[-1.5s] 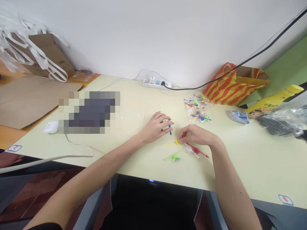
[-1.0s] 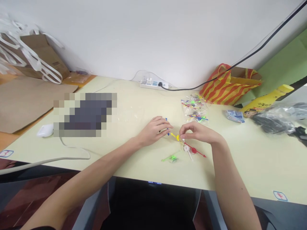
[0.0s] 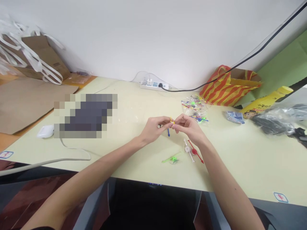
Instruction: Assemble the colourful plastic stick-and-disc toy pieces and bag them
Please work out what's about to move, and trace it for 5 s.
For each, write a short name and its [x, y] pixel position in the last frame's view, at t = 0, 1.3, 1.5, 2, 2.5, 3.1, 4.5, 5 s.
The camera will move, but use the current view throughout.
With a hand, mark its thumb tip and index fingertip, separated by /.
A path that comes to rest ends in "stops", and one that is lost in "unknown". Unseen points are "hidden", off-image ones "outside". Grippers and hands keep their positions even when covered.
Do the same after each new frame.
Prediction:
yellow plastic stick: [172, 121] [176, 126] [173, 125] [173, 130] [175, 124] [176, 129] stops
left hand: [174, 125]/[175, 125] [176, 129]/[181, 125] [174, 129]/[176, 124] [172, 129]/[175, 126] [172, 130]/[177, 125] [173, 129]/[175, 125] [176, 131]/[177, 127] [171, 131]/[173, 128]

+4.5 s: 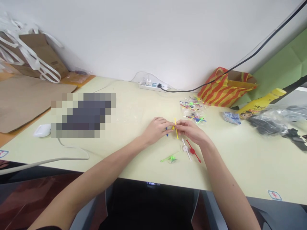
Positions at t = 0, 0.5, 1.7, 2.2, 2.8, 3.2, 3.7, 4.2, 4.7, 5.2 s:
yellow suction disc: [174, 127] [170, 128] [170, 129] [168, 127] stops
green plastic stick: [169, 157] [169, 157] [169, 157] [169, 157] [169, 157] [169, 157] [168, 156] [171, 149] [175, 143] [179, 135]
green suction disc: [172, 159] [172, 159] [172, 159] [172, 159] [172, 159] [172, 159] [171, 159] [171, 157] [172, 148] [177, 134]
white plastic stick: [187, 151] [187, 151] [187, 151] [187, 151] [187, 151] [187, 151] [187, 151] [198, 150] stops
white suction disc: [185, 149] [185, 149] [185, 149] [185, 149] [185, 149] [185, 149] [191, 148] [196, 148] stops
red plastic stick: [193, 151] [193, 151] [193, 151] [193, 151] [193, 151] [193, 151] [193, 151] [204, 150] [200, 147] [200, 147]
red suction disc: [192, 151] [192, 151] [192, 151] [192, 151] [192, 151] [192, 151] [192, 151] [202, 150] stops
left hand: [174, 131]/[175, 127] [169, 131]/[171, 128] [170, 132]/[171, 129] [169, 130]/[169, 127] [172, 131]/[173, 126] [179, 159]/[173, 151] [177, 155]/[172, 154] [176, 167]/[173, 159] [179, 152]/[176, 152] [177, 137]/[178, 132]
right hand: [175, 127]/[175, 129] [172, 129]/[175, 128] [174, 130]/[174, 128] [174, 128]/[174, 128] [181, 141]/[183, 139] [183, 142]/[185, 141] [184, 149]/[188, 144] [195, 150]/[194, 147] [186, 139]/[186, 137] [176, 130]/[176, 132]

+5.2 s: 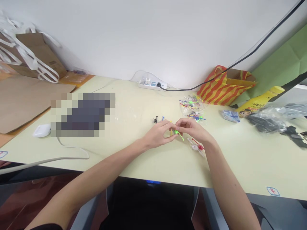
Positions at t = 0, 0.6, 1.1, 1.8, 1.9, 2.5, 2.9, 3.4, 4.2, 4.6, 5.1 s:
green plastic stick: [178, 134] [176, 130] [175, 122] [175, 129] [175, 129] [176, 128] [184, 123] [180, 127] [181, 127] [178, 129] [178, 129]
green suction disc: [176, 132] [174, 126] [174, 123] [173, 127] [173, 127] [173, 127] [170, 122] [172, 124] [177, 127] [174, 128] [169, 127]
left hand: [177, 135]/[177, 131] [175, 128]/[174, 125] [174, 126]/[174, 123] [174, 130]/[175, 126] [174, 130]/[174, 127] [174, 131]/[173, 126] [172, 125]/[170, 120] [172, 127]/[175, 123] [177, 131]/[177, 127] [176, 132]/[177, 127] [171, 129]/[172, 125]
right hand: [176, 129]/[175, 130] [177, 138]/[175, 126] [174, 127]/[175, 126] [174, 124]/[176, 128] [175, 125]/[176, 128] [175, 125]/[176, 128] [184, 121]/[184, 123] [177, 123]/[179, 125] [179, 124]/[180, 126] [189, 141]/[192, 138] [195, 146]/[198, 146]

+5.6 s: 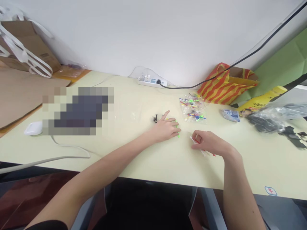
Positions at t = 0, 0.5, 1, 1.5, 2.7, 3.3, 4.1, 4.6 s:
white plastic stick: [197, 146] [192, 142] [184, 127] [180, 128] [183, 129] [181, 126] [180, 128] [180, 129]
white suction disc: hidden hidden [184, 126] [180, 128] [182, 128] [180, 126] stops
left hand: [178, 134]/[180, 133] [176, 133]/[175, 135] [185, 136]/[183, 124] [181, 131]/[181, 126] [180, 131]/[183, 127] [179, 128]/[182, 124] [178, 128]/[181, 126] [177, 127]/[181, 127]
right hand: [194, 148]/[196, 143] [186, 139]/[189, 139] [182, 125]/[189, 124] [183, 120]/[179, 122] [184, 121]/[183, 124] [181, 124]/[181, 124] stops

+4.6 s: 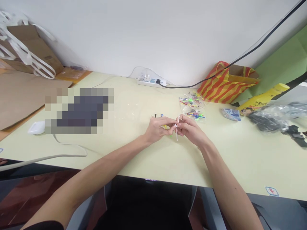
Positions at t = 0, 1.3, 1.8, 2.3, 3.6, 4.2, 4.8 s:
white plastic stick: [177, 128] [185, 122] [187, 122] [186, 128] [180, 135] stops
white suction disc: [176, 127] [176, 121] [183, 118] [178, 125] hidden hidden [176, 128]
red plastic stick: [202, 145] [202, 145] [202, 145] [202, 145] [198, 142] [184, 126] [185, 127]
red suction disc: [202, 148] [202, 148] [202, 148] [202, 148] hidden [184, 127] [184, 126]
left hand: [175, 127]/[178, 126] [176, 125]/[178, 120] [182, 121]/[185, 118] [178, 127]/[179, 125] [180, 128]/[181, 125] [185, 131]/[184, 125] [184, 130]/[184, 126]
right hand: [177, 125]/[179, 125] [186, 120]/[186, 122] [188, 118]/[188, 121] [184, 123]/[184, 120] [198, 146]/[200, 148] [185, 123]/[187, 125] [186, 125]/[185, 124]

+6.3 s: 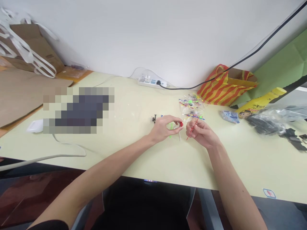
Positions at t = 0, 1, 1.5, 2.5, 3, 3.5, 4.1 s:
red suction disc: [181, 125] [186, 127] [186, 129] [184, 130] [184, 130] [184, 130] hidden
left hand: [182, 128]/[183, 124] [188, 130]/[189, 127] [186, 130]/[185, 129] [158, 118]/[145, 123] [153, 113]/[142, 119] [147, 108]/[147, 114] [153, 123]/[155, 119]
right hand: [194, 126]/[194, 128] [192, 126]/[194, 127] [189, 129]/[191, 130] [191, 119]/[192, 124] [198, 118]/[192, 128] [201, 117]/[195, 127] [162, 119]/[161, 121]

